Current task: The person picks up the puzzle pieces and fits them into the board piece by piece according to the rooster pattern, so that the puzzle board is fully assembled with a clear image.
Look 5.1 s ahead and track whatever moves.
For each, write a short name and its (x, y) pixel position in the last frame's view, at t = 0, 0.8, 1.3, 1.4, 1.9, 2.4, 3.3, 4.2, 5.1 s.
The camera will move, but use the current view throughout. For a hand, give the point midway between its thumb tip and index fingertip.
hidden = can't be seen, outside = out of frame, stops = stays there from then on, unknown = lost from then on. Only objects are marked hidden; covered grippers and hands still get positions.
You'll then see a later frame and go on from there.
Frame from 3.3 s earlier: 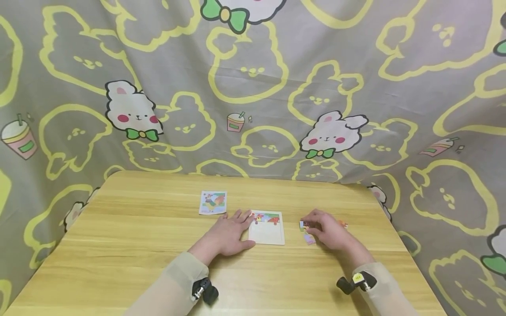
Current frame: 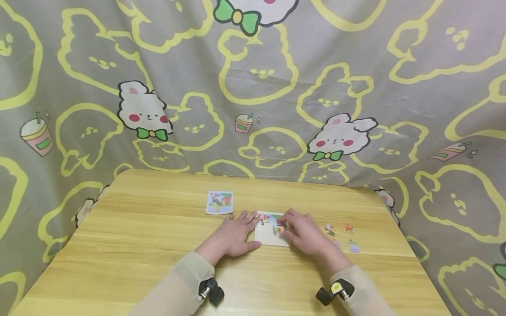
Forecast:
rooster chest puzzle piece: (279, 229) (264, 228) stops
right hand: (278, 229) (262, 228) (261, 228) (261, 228) (263, 228) (263, 229) (269, 227) (309, 225) (329, 229)

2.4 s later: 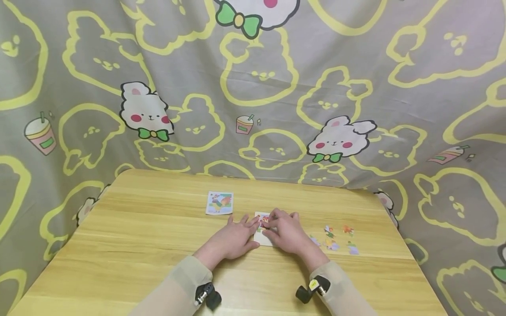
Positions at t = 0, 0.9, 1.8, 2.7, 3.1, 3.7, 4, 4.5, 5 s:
green rooster body puzzle piece: (329, 233) (329, 233) hidden (328, 230) (328, 229) (326, 229) (325, 230) (322, 229) (317, 226)
right hand: (262, 230) (268, 228) (309, 226) (329, 230) (328, 231) (327, 232) (329, 233) (326, 233) (320, 230)

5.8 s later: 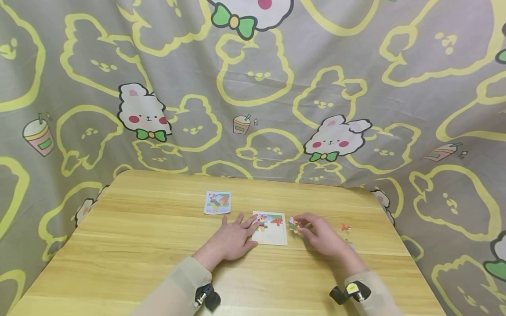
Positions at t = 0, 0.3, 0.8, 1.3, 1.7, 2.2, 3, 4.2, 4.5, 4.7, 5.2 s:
green rooster body puzzle piece: (294, 226) (287, 227) (277, 226) (271, 228) stops
right hand: (297, 227) (290, 227) (281, 227) (275, 228) (272, 229) (272, 229) (271, 228) (279, 226) (291, 225) (300, 224) (327, 222)

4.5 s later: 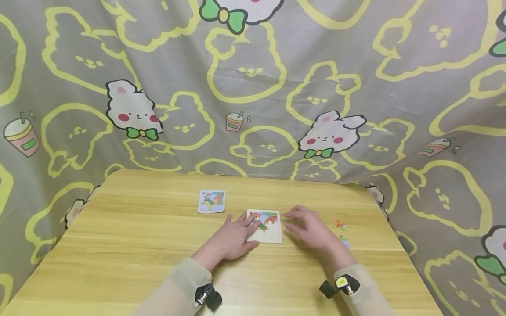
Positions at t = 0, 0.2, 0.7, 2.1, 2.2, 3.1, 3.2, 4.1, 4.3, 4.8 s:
orange rooster tail puzzle piece: (341, 225) (341, 225) hidden (340, 225) (340, 224) (335, 225) (335, 225) (335, 227) (331, 224) (321, 223)
right hand: (285, 223) (294, 222) (321, 220) (339, 226) (341, 227) (337, 228) (338, 228) (335, 229) (332, 227) (322, 225)

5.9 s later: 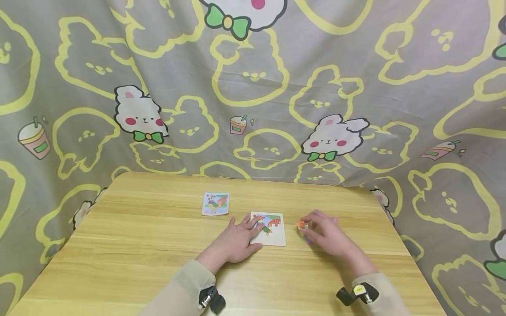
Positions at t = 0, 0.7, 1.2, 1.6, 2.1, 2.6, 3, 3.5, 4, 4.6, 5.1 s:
orange rooster tail puzzle piece: (302, 226) (290, 227) (279, 227) stops
right hand: (302, 228) (287, 229) (279, 230) (276, 229) (274, 229) (274, 229) (278, 228) (277, 230) (278, 230) (278, 230) (286, 229)

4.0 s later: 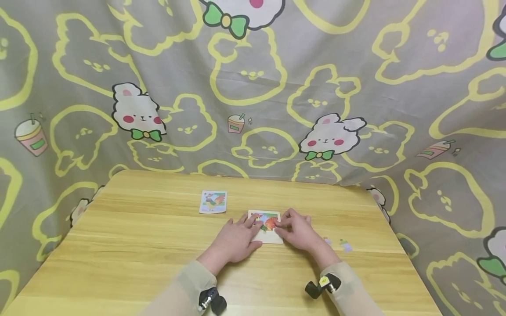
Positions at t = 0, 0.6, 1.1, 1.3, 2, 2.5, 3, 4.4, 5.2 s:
lavender corner puzzle piece: hidden hidden hidden hidden (306, 237) (308, 236) (308, 238) (291, 233) (271, 234)
right hand: (275, 229) (275, 228) (283, 227) (290, 229) (303, 237) (306, 237) (307, 237) (290, 234) (268, 234)

